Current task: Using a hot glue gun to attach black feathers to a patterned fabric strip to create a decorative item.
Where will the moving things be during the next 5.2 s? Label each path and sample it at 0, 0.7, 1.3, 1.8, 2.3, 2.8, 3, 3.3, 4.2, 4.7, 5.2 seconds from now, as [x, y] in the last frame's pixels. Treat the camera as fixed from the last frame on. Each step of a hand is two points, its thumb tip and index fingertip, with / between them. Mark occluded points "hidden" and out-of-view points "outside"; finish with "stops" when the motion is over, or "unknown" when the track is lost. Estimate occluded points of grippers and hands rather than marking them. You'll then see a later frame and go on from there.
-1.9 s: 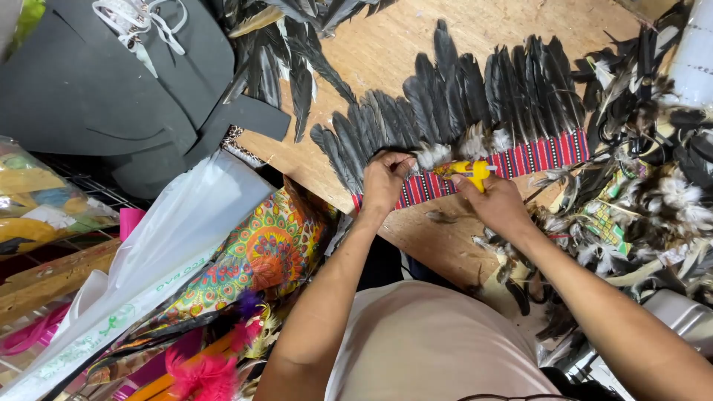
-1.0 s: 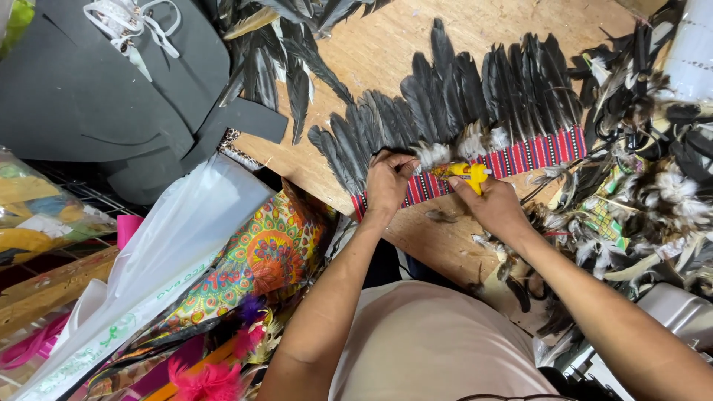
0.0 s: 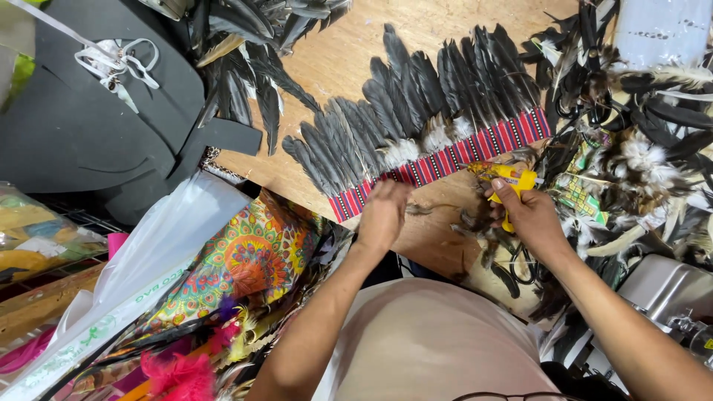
yellow hot glue gun: [509, 180] [445, 172] [419, 158] [412, 157] [443, 162] [472, 160] [519, 156] [583, 171] [596, 173] [551, 152] [492, 148]
small fluffy brown-white feather: [419, 209] [366, 195] [367, 182] [370, 174] [383, 162] [387, 157] hidden hidden hidden hidden hidden
small fluffy brown-white feather: hidden hidden hidden hidden hidden hidden hidden hidden [527, 182] [508, 174] [447, 178]
left hand: [406, 201]/[414, 196] [370, 192]/[373, 194] [367, 177]/[365, 177] [369, 170]/[368, 169] [385, 164]/[384, 160] [387, 160]/[378, 154] [406, 166]/[407, 164] [465, 190]/[458, 179] [511, 186]/[513, 179] [509, 193]/[506, 187] [446, 176]/[447, 168]
right hand: [494, 177]/[494, 209] [439, 187]/[450, 199] [412, 181]/[430, 192] [404, 178]/[421, 193] [430, 182]/[446, 200] [453, 168]/[466, 199] [493, 151]/[498, 188] [570, 171]/[548, 195] [610, 162]/[564, 182] [569, 136]/[524, 162] [510, 132]/[473, 156]

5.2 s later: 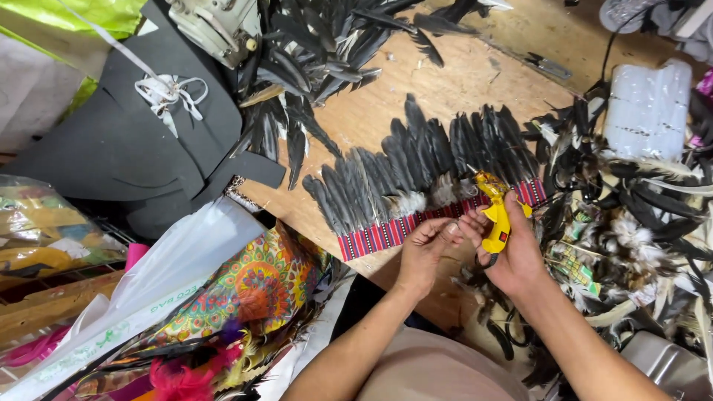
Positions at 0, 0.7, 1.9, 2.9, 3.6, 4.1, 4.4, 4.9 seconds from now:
yellow hot glue gun: [497, 206] [425, 212] [449, 207] [565, 223] [628, 272] [498, 230] [434, 216] [412, 205]
small fluffy brown-white feather: [455, 228] [375, 214] [389, 210] hidden hidden hidden hidden hidden
small fluffy brown-white feather: hidden hidden hidden hidden [490, 230] [430, 258] [377, 249] [368, 225]
left hand: [454, 226]/[455, 220] [376, 214]/[376, 212] [388, 217]/[390, 214] [424, 218]/[430, 215] [481, 239]/[481, 238] [434, 258]/[436, 255] [385, 250]/[384, 245] [368, 223]/[367, 222]
right hand: [513, 194]/[479, 211] [410, 232]/[423, 235] [430, 225]/[439, 245] [559, 222]/[536, 243] [624, 264]/[588, 284] [488, 230]/[484, 253] [429, 228]/[443, 241] [403, 220]/[420, 239]

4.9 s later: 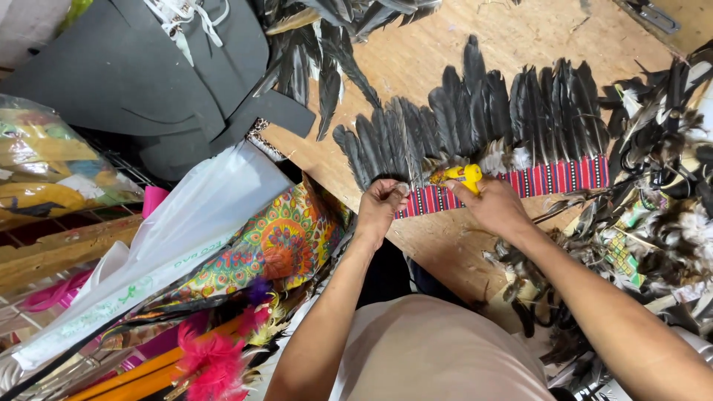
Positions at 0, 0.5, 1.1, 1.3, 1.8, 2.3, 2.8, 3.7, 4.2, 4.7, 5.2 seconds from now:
yellow hot glue gun: [463, 175] [487, 181] [541, 193] [607, 208] outside [705, 284] [524, 210] [455, 185] [514, 200] [638, 237] [684, 283]
small fluffy brown-white feather: [403, 189] [418, 178] [419, 173] hidden hidden hidden hidden hidden hidden hidden hidden
small fluffy brown-white feather: hidden hidden hidden hidden [526, 202] [520, 196] [434, 232] [406, 183] [413, 179] [407, 172] [407, 172]
left hand: [405, 188]/[403, 186] [422, 181]/[419, 176] [424, 175]/[408, 166] [396, 157]/[406, 160] [542, 209]/[544, 212] [533, 208]/[538, 208] [446, 237]/[446, 229] [410, 183]/[409, 181] [418, 182]/[419, 177] [411, 168]/[400, 160] [414, 178]/[401, 166]
right hand: [452, 191]/[466, 213] [467, 193]/[479, 215] [524, 191]/[522, 223] [596, 195]/[569, 220] outside/[671, 288] [699, 280]/[653, 286] [510, 213]/[508, 238] [443, 201]/[462, 224] [497, 215]/[503, 235] [629, 235]/[594, 254] [678, 278]/[637, 295]

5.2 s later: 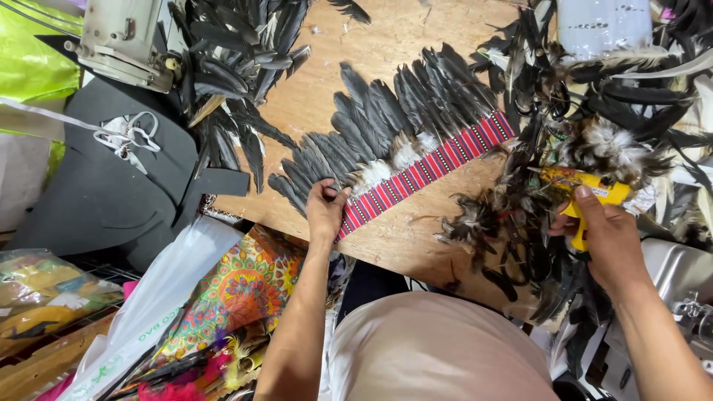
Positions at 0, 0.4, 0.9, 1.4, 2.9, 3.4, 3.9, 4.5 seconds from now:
yellow hot glue gun: [587, 190] [586, 184] [606, 184] [628, 218] [503, 207] [522, 211] [501, 186] [482, 155]
small fluffy brown-white feather: hidden hidden hidden [493, 153] [462, 221] [474, 224] [454, 203] [372, 174]
left hand: [347, 189]/[335, 183] [352, 191]/[349, 191] [323, 180]/[313, 176] [489, 160]/[492, 143] [468, 225]/[459, 213] [475, 217]/[476, 204] [456, 201]/[448, 191] [388, 184]/[386, 181]
right hand: [579, 188]/[557, 217] [579, 183]/[556, 210] [600, 179]/[578, 202] [619, 214]/[588, 234] [520, 182]/[485, 209] [533, 192]/[499, 218] [503, 161]/[476, 191] [469, 162]/[484, 193]

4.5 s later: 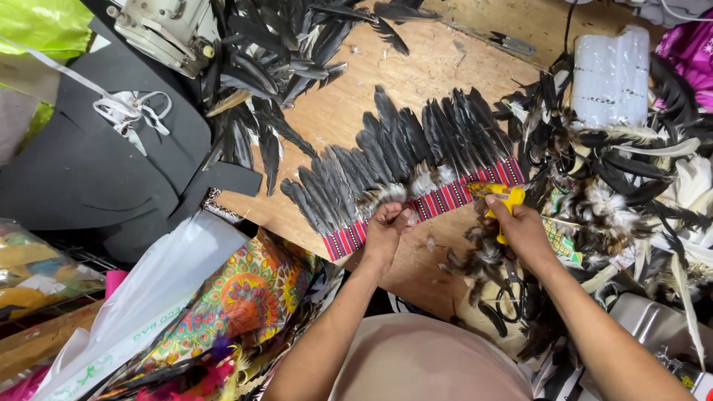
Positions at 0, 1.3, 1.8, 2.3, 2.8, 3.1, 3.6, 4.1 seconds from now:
yellow hot glue gun: [502, 197] [511, 178] [540, 184] [542, 188] [544, 188] [547, 185] [551, 189] [528, 178]
small fluffy brown-white feather: [392, 197] [456, 167] stops
small fluffy brown-white feather: hidden hidden hidden hidden hidden hidden [507, 205] [449, 200]
left hand: [409, 210]/[404, 207] [460, 163]/[457, 163] [459, 167]/[455, 166] [452, 173]/[453, 160] [453, 176]/[453, 160] [458, 173]/[453, 155] [510, 223]/[503, 204] [453, 205]/[457, 200]
right hand: [490, 202]/[498, 232] [501, 184]/[506, 217] [527, 182]/[534, 217] [530, 188]/[525, 221] [530, 184]/[531, 221] [540, 177]/[521, 206] [568, 177]/[534, 198] [517, 178]/[512, 209]

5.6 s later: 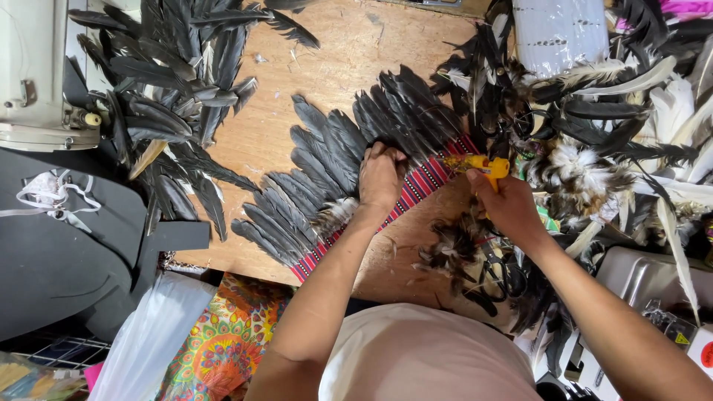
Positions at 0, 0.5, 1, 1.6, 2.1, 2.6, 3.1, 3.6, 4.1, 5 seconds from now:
yellow hot glue gun: [485, 167] [523, 181] [534, 213] [468, 240] [481, 215] [460, 162] [461, 162] [485, 162] [506, 177] [548, 219]
small fluffy brown-white feather: hidden hidden hidden [435, 263] [443, 228] [404, 168] [406, 160] [408, 157] [407, 165] [407, 165]
left hand: [404, 169]/[405, 162] [411, 199]/[402, 204] [391, 256]/[400, 241] [420, 271]/[419, 265] [443, 238]/[438, 230] [406, 163]/[403, 160] [408, 159]/[405, 160] [413, 162]/[408, 159] [394, 152]/[384, 144] [452, 277]/[455, 245]
right hand: [477, 174]/[477, 197] [511, 181]/[503, 213] [523, 216]/[507, 232] [465, 234]/[445, 250] [486, 198]/[456, 215] [449, 170]/[462, 190] [450, 168]/[463, 194] [467, 164]/[470, 195] [492, 178]/[483, 206] [534, 223]/[517, 236]

